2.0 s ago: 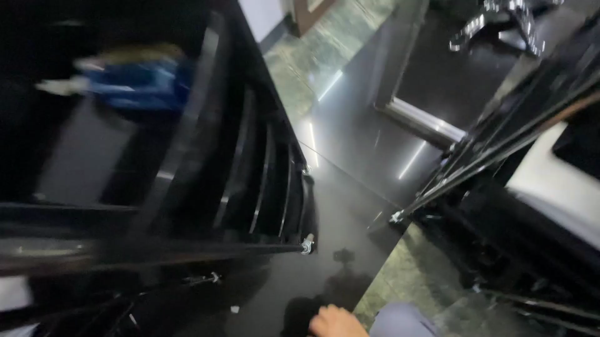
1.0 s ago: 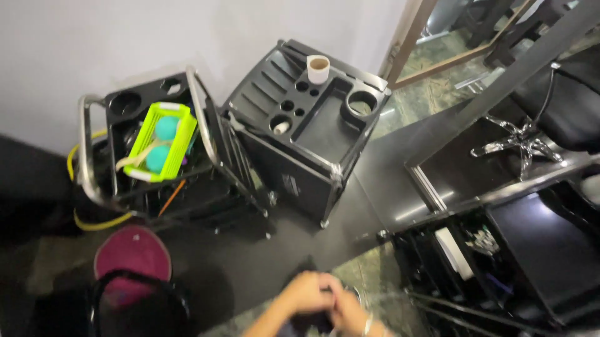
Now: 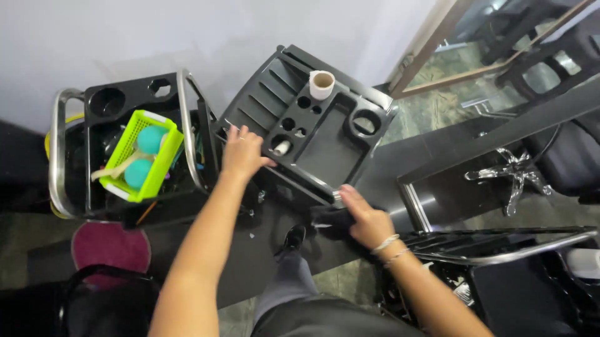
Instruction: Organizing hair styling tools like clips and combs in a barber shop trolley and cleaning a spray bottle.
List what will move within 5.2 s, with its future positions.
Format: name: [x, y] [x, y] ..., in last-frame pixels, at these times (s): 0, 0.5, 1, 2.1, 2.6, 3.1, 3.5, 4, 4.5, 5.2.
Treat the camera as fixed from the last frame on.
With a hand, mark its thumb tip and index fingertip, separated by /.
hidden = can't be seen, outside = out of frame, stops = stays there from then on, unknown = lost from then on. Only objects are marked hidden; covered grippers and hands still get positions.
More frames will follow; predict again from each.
black salon trolley with paper roll: [305, 136] [347, 115] [378, 105] [362, 111] [312, 85] [279, 67] [269, 61] [256, 42] [243, 71] [243, 71]
black trolley with chrome handles: [136, 150] [136, 150] [137, 157] [143, 189] [147, 194] [155, 205] [160, 206] [157, 203] [150, 201] [147, 201]
black cloth: [336, 221] [388, 219] [412, 167] [392, 172] [345, 136] [327, 97] [324, 83] [312, 75] [345, 215] [355, 256]
left hand: [273, 165]/[262, 144] [258, 119]/[252, 113] [211, 135]/[197, 101] [208, 215]/[207, 188] [210, 219]/[212, 194] [212, 227]/[217, 200] [212, 234]/[221, 199] [211, 226]/[216, 194] [211, 217]/[207, 194] [201, 226]/[196, 216]
right hand: [359, 225]/[342, 192] [415, 166]/[439, 166] [437, 114]/[446, 121] [412, 125]/[425, 128] [358, 89]/[368, 88] [324, 48]/[345, 28] [319, 33]/[338, 15] [305, 24]/[329, 8] [354, 204]/[359, 204] [361, 247]/[369, 246]

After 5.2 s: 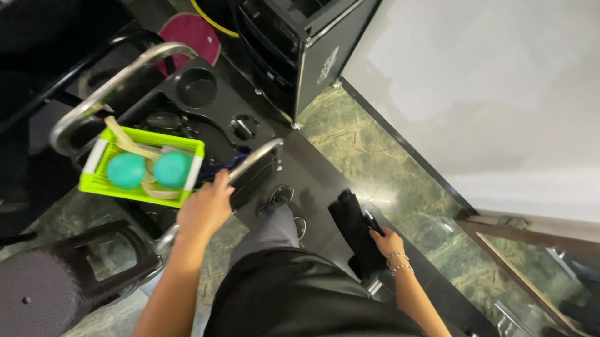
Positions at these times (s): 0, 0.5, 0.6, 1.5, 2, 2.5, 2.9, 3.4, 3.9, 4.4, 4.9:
black salon trolley with paper roll: [300, 47] [300, 47] [300, 47] outside outside [324, 16] outside outside outside outside outside
black cloth: [359, 236] [379, 146] [377, 104] [367, 49] [377, 38] [381, 41] [381, 54] [408, 120] [411, 126] [418, 141] [411, 150]
left hand: [230, 189]/[225, 176] [255, 146]/[243, 140] [281, 120]/[272, 109] [268, 35]/[274, 17] [271, 21]/outside [335, 70]/[298, 49] outside [362, 34]/[314, 49] outside outside outside
right hand: [368, 231]/[375, 230] [380, 113]/[382, 120] [385, 76]/[389, 71] [365, 15]/[357, 9] outside/[378, 2] [397, 21]/outside [389, 35]/[393, 32] [396, 115]/[398, 112] [409, 116]/[416, 125] [423, 134]/[432, 146] [421, 141]/[422, 149]

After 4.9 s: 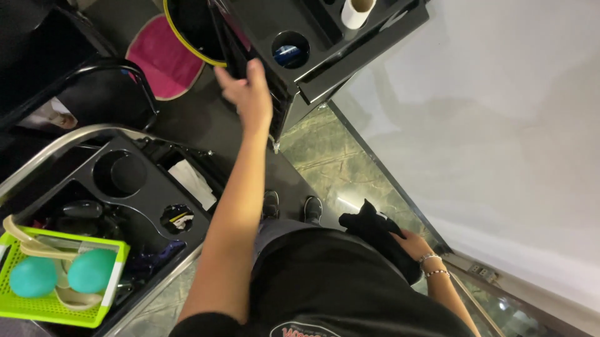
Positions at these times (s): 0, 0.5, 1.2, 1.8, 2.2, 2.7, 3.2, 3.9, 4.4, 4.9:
black salon trolley with paper roll: [305, 51] [256, 118] stops
black trolley with chrome handles: [98, 229] [98, 229] [98, 229] [105, 235] [99, 229] [109, 235] [113, 228] [111, 229] [109, 228] [106, 231]
black cloth: [380, 237] [393, 245] [348, 250] [305, 294] [293, 313] [324, 325] [308, 275] [312, 273] [320, 286] [314, 270]
left hand: [251, 64]/[215, 70] [207, 182]/[168, 182] [19, 322]/outside outside [27, 279]/outside outside outside outside outside outside
right hand: [390, 232]/[393, 235] [391, 239]/[397, 241] [347, 242]/[357, 244] [303, 284]/[321, 281] [295, 313]/[308, 315] [315, 314]/[324, 319] [307, 276]/[315, 283] [308, 270]/[317, 274] [313, 279]/[320, 283] [311, 272]/[323, 274]

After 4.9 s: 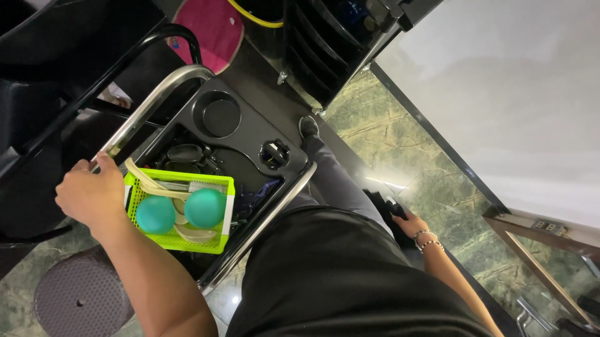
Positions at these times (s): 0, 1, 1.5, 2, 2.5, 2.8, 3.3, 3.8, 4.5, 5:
black salon trolley with paper roll: [347, 45] [347, 45] outside outside outside [393, 1] outside stops
black trolley with chrome handles: [202, 178] [211, 158] [217, 157] [220, 161] [230, 156] [220, 161] [210, 170] [199, 174] stops
black cloth: [392, 215] [434, 166] [458, 24] [441, 27] [439, 28] [435, 29] [457, 22] [467, 34] [364, 152] [311, 213]
left hand: [100, 155]/[92, 164] [166, 109]/[126, 103] [310, 109]/[276, 98] [312, 121]/[287, 116] [316, 117]/[288, 114] [314, 123]/[289, 119] [312, 126]/[288, 126] [315, 124]/[286, 123] [159, 226]/[161, 225] [124, 196]/[123, 195]
right hand: [391, 216]/[399, 219] [434, 135]/[447, 118] outside outside outside outside outside [464, 3]/outside [421, 161]/[430, 164] [311, 220]/[321, 219]

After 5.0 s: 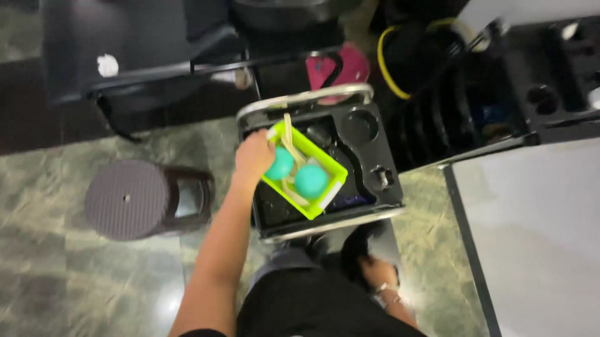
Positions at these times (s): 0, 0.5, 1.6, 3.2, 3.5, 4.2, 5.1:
black trolley with chrome handles: [319, 164] [319, 164] [307, 174] [218, 162] stops
lime green basket with teal balls: [298, 169] [299, 171] [209, 28] [105, 38] [90, 46] stops
black cloth: [364, 251] [347, 298] [294, 246] [216, 296] [178, 297] [198, 287] [152, 286]
black drawer tray with orange comb and clips: hidden hidden [250, 181] [250, 181] [250, 181] [263, 187] [218, 179]
left hand: [269, 142]/[265, 141] [269, 146]/[262, 151] [180, 61]/[180, 60] [125, 67]/[110, 64] [156, 68]/[135, 54] [243, 188]/[243, 194] [175, 194]/[187, 200]
right hand: [361, 256]/[368, 262] [360, 312]/[366, 318] [306, 232]/[320, 232] [222, 336]/[216, 333] [205, 324]/[198, 317] [173, 317]/[191, 309] [123, 305]/[157, 299]

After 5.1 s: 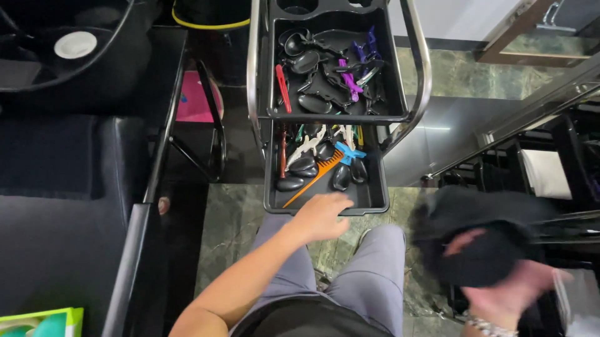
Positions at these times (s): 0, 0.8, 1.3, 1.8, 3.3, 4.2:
black cloth: [478, 239] [471, 265] hidden hidden [383, 251] [386, 279]
glossy black oval ear cover: [305, 63] [314, 65] [319, 66] [325, 55] [380, 208] [381, 237]
left hand: [342, 215]/[349, 207] [302, 64]/[305, 59] [300, 64]/[304, 64] [329, 67]/[320, 57] [381, 192]/[393, 192] [396, 244]/[395, 237]
right hand: [517, 265]/[494, 232] [531, 266]/[546, 263] unknown

